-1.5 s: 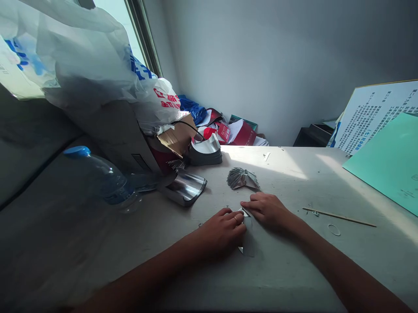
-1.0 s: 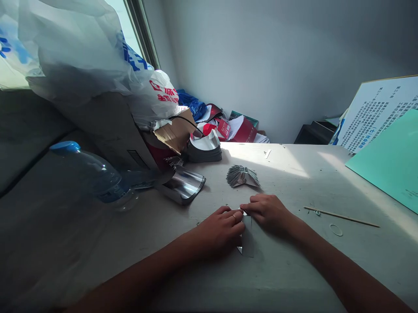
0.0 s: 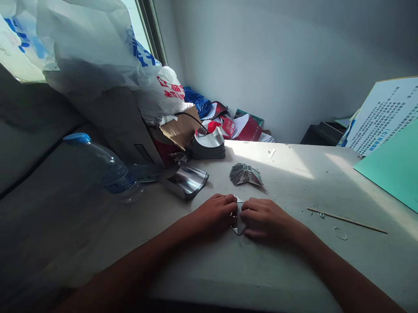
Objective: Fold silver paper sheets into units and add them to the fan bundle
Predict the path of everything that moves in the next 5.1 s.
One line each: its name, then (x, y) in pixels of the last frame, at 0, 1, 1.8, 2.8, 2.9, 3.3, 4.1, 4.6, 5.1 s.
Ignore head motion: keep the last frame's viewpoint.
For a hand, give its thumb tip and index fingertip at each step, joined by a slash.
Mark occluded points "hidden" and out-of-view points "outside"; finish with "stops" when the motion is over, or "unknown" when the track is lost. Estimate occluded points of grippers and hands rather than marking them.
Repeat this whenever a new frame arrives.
right hand: (245, 230)/(244, 222) (240, 228)/(238, 231) (238, 225)/(241, 225) (238, 225)/(240, 221) (238, 225)/(240, 222) (241, 222)/(246, 221) (240, 220)/(250, 223) (238, 223)/(246, 227) (238, 229)/(242, 231)

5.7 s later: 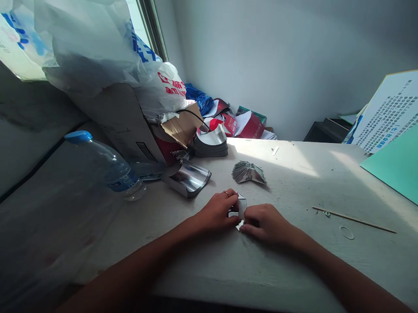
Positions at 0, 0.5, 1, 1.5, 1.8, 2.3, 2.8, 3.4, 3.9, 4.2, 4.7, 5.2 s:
small folded silver paper sheet: (241, 211) (242, 211) (243, 212) (242, 212) (242, 212) (243, 211) (241, 212) (236, 206) (236, 201) (236, 200) (235, 199) (236, 196)
left hand: (240, 219)/(238, 213) (240, 220)/(237, 213) (239, 221)/(238, 213) (239, 220)/(237, 214) (239, 220)/(238, 213) (238, 220)/(243, 204) (237, 221)/(244, 199) (227, 210)/(238, 200) (227, 204)/(226, 209) (225, 212)/(225, 213) (228, 213)/(227, 212) (226, 205)/(225, 208)
right hand: (243, 228)/(252, 230) (246, 221)/(257, 223) (249, 218)/(259, 221) (250, 214)/(250, 213) (250, 213)/(241, 202) (248, 209)/(243, 199) (249, 205)/(244, 205) (247, 208)/(241, 207) (250, 206)/(247, 209) (247, 210)/(249, 210) (241, 206)/(248, 208) (246, 201)/(245, 205)

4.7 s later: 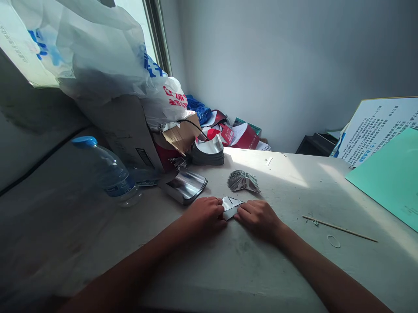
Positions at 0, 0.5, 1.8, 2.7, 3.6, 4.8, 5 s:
left hand: (223, 222)/(222, 220) (222, 214)/(221, 217) (214, 209)/(217, 212) (214, 211)/(219, 212) (223, 212)/(228, 214) (218, 209)/(219, 211) (219, 208)/(220, 211)
right hand: (236, 215)/(243, 217) (240, 209)/(240, 213) (242, 207)/(238, 211) (239, 211)/(236, 211) (238, 210)/(238, 213) (241, 210)/(247, 214) (242, 211)/(246, 214)

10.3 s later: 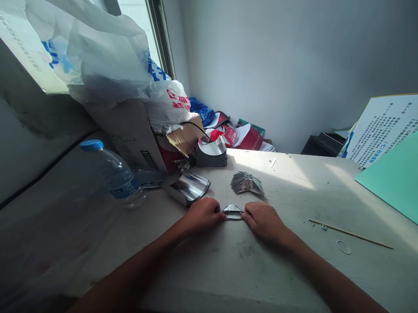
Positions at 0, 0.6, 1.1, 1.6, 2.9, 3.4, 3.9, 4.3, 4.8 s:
left hand: (224, 216)/(217, 220) (224, 212)/(223, 210) (226, 214)/(225, 215) (225, 210)/(227, 206) (229, 215)/(232, 210) (226, 215)/(224, 215) (227, 216)/(223, 218) stops

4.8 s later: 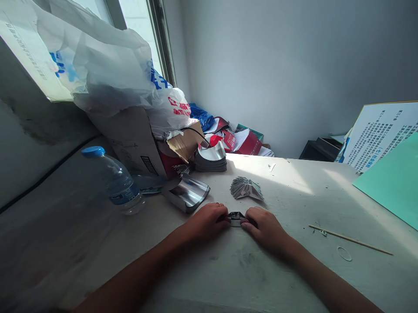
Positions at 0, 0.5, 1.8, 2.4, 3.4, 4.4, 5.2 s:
right hand: (244, 223)/(248, 226) (244, 225)/(249, 227) (244, 225)/(249, 228) (244, 225)/(250, 228) (247, 224)/(240, 215) (247, 225)/(239, 215) (247, 226)/(238, 223)

